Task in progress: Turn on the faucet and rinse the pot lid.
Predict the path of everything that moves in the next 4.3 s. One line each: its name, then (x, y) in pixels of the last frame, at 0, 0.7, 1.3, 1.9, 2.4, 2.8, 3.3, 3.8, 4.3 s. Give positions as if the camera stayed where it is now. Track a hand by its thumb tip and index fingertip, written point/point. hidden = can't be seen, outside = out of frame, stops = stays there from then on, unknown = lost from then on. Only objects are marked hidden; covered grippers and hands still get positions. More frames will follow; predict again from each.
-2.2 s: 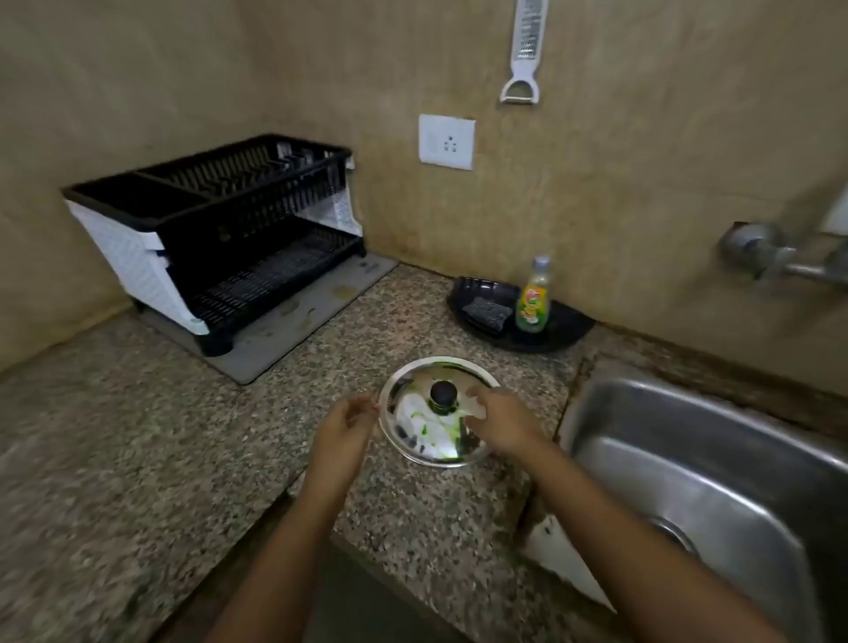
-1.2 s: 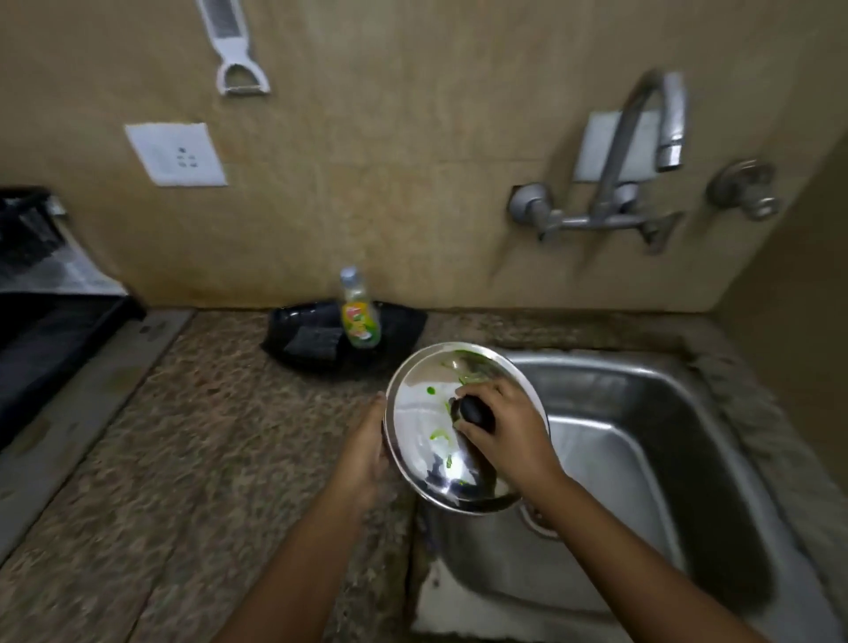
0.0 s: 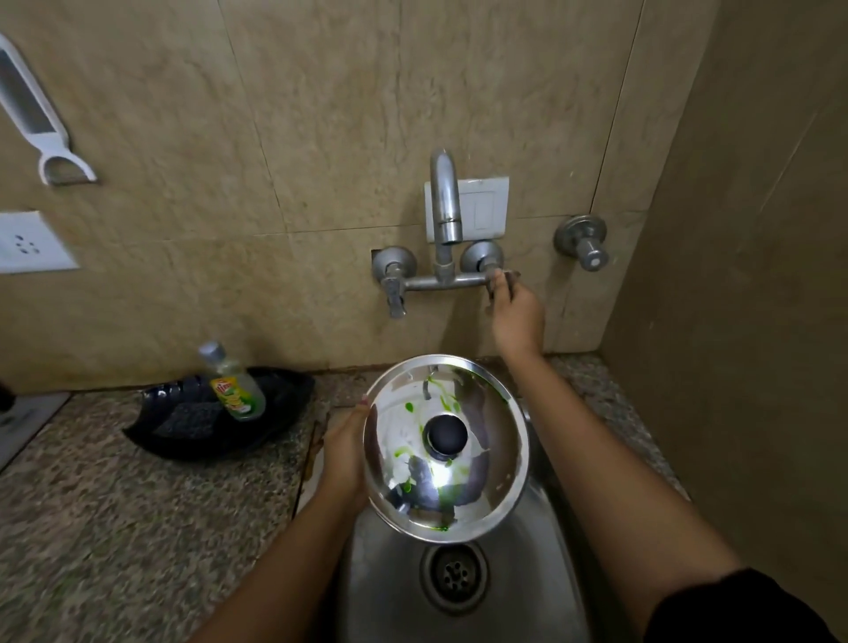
steel pot lid with black knob: (445, 447) (445, 445) (448, 443) (441, 424) (452, 454) (432, 424) (413, 413) (412, 420) (426, 432)
left hand: (373, 403)/(391, 408) (378, 396)/(396, 399) (379, 395)/(398, 401) (367, 403)/(384, 398) (389, 380)/(406, 396) (359, 381)/(379, 398) (341, 393)/(361, 398) (340, 394)/(359, 409) (350, 391)/(373, 408)
right hand: (497, 268)/(485, 292) (439, 389)/(453, 355) (443, 398)/(435, 369) (489, 373)/(486, 361) (426, 372)/(412, 358) (469, 391)/(460, 357) (435, 464)/(432, 413) (467, 455)/(462, 408) (470, 378)/(456, 359)

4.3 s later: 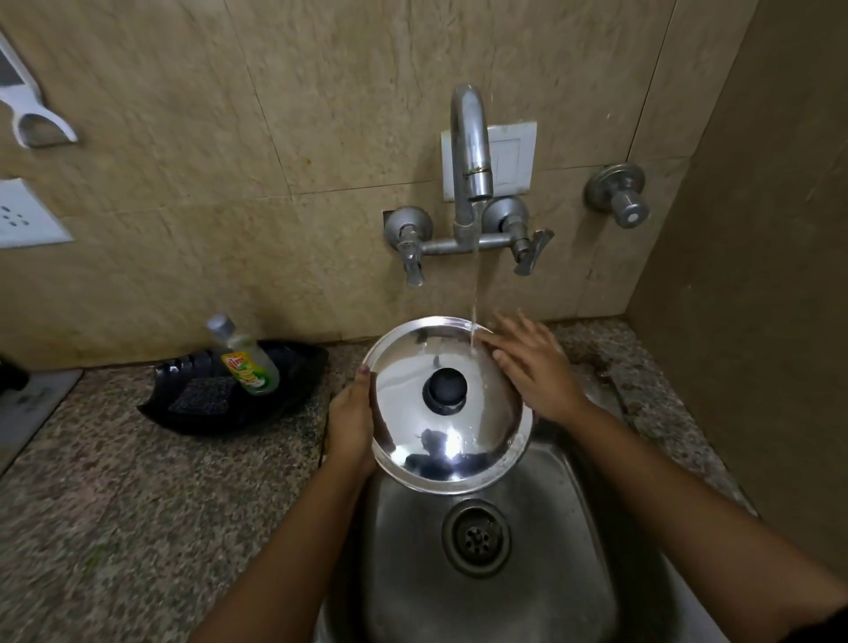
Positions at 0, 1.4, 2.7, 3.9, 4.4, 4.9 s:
steel pot lid with black knob: (447, 404) (447, 405) (462, 452) (465, 412) (473, 423) (478, 427)
left hand: (367, 365)/(392, 382) (365, 379)/(389, 387) (382, 418)/(409, 427) (386, 384)/(414, 395) (392, 392)/(421, 405) (391, 395)/(421, 406)
right hand: (494, 348)/(477, 328) (424, 470)/(402, 425) (455, 407)/(469, 367) (423, 463)/(406, 414) (424, 454)/(407, 408) (413, 438)/(401, 389)

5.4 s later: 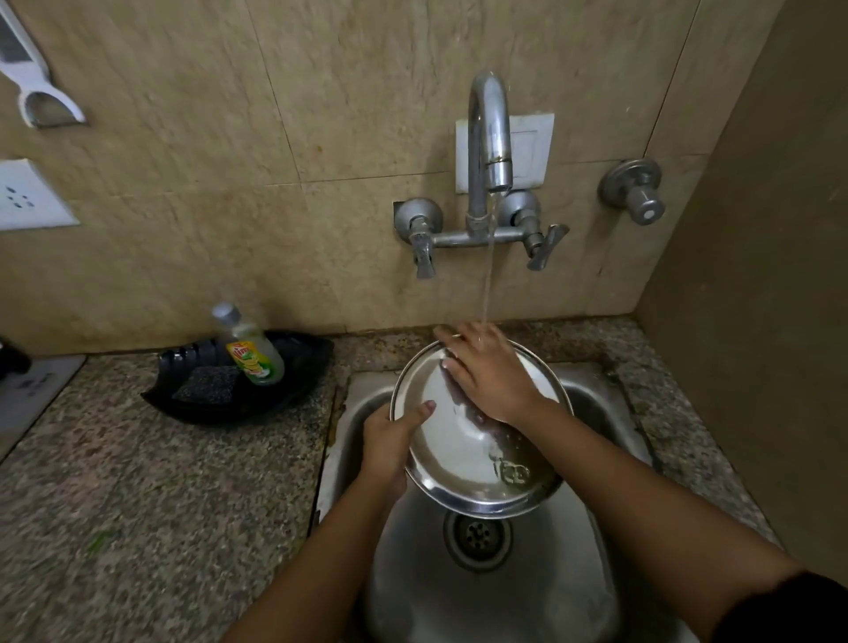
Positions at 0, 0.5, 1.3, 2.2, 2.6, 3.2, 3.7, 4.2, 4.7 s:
steel pot lid with black knob: (482, 426) (496, 446) (486, 424) (479, 432) (479, 432) (484, 442) (485, 440) (497, 431) (488, 441)
left hand: (436, 406)/(432, 397) (447, 407)/(448, 398) (448, 384)/(448, 380) (439, 404)/(441, 396) (440, 408)/(443, 401) (452, 406)/(451, 395) (448, 408)/(448, 396) (410, 372)/(449, 390) (447, 416)/(442, 406)
right hand: (444, 357)/(439, 329) (457, 358)/(446, 349) (476, 329)/(472, 334) (499, 345)/(489, 339) (472, 350)/(461, 343) (479, 353)/(476, 352) (504, 353)/(494, 347) (427, 428)/(419, 381) (475, 382)/(478, 351)

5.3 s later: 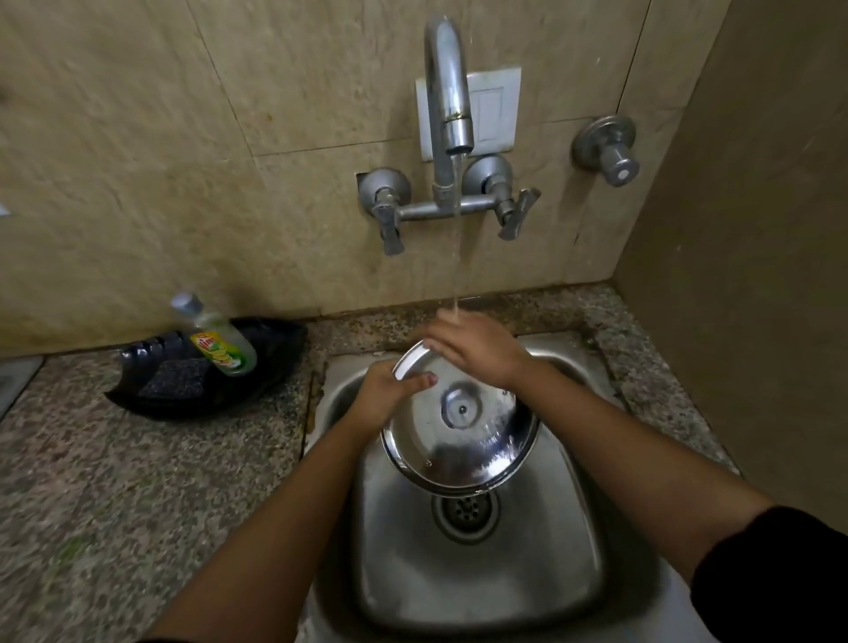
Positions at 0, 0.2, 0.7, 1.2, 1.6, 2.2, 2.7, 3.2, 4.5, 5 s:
steel pot lid with black knob: (460, 412) (454, 410) (444, 391) (455, 408) (459, 409) (443, 407) (433, 390) (439, 388) (453, 419) (455, 399)
left hand: (433, 380)/(429, 369) (424, 379)/(423, 369) (408, 375)/(407, 366) (423, 365)/(426, 357) (426, 370)/(430, 360) (367, 362)/(397, 371) (358, 355)/(391, 365) (358, 359)/(394, 367) (378, 362)/(395, 389) (387, 340)/(406, 366)
right hand: (429, 340)/(422, 333) (435, 334)/(427, 330) (467, 308)/(466, 317) (442, 318)/(453, 330) (425, 329)/(425, 331) (495, 344)/(500, 325) (465, 416)/(471, 359) (437, 452)/(432, 392) (472, 336)/(492, 365) (463, 311)/(466, 311)

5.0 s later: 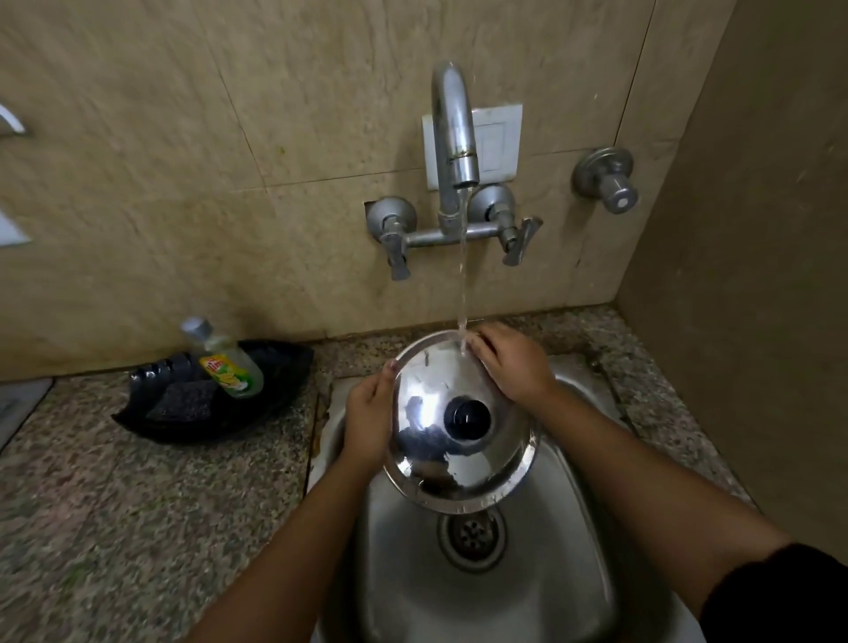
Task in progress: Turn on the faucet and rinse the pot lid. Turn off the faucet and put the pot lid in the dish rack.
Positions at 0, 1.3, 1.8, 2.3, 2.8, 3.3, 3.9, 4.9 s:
steel pot lid with black knob: (461, 422) (429, 379) (453, 345) (483, 364) (445, 359) (475, 388) (422, 380) (440, 398)
left hand: (393, 363)/(412, 389) (360, 365)/(379, 371) (382, 340)/(410, 350) (411, 337)/(434, 354) (379, 342)/(405, 359) (440, 365)/(441, 377) (388, 340)/(391, 360) (345, 391)/(373, 412)
right hand: (468, 334)/(471, 334) (472, 396)/(486, 351) (483, 358)/(495, 329) (503, 373)/(520, 347) (469, 372)/(479, 351) (526, 390)/(521, 369) (507, 263)/(526, 236) (506, 376)/(505, 365)

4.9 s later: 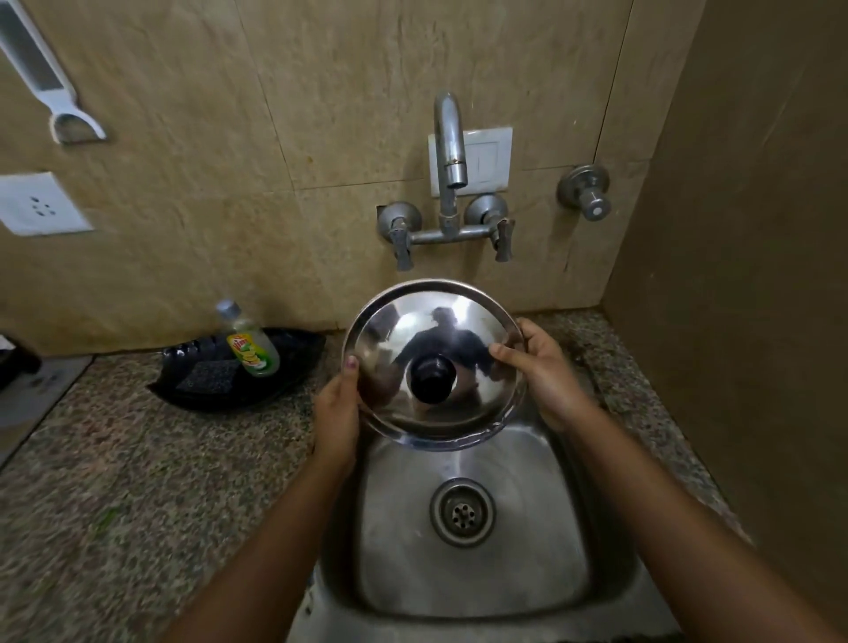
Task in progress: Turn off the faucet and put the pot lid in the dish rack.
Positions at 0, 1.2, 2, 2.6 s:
steel pot lid with black knob: (433, 366) outside outside outside
left hand: (353, 359)/(376, 378) outside outside outside
right hand: (489, 348)/(488, 337) outside outside outside

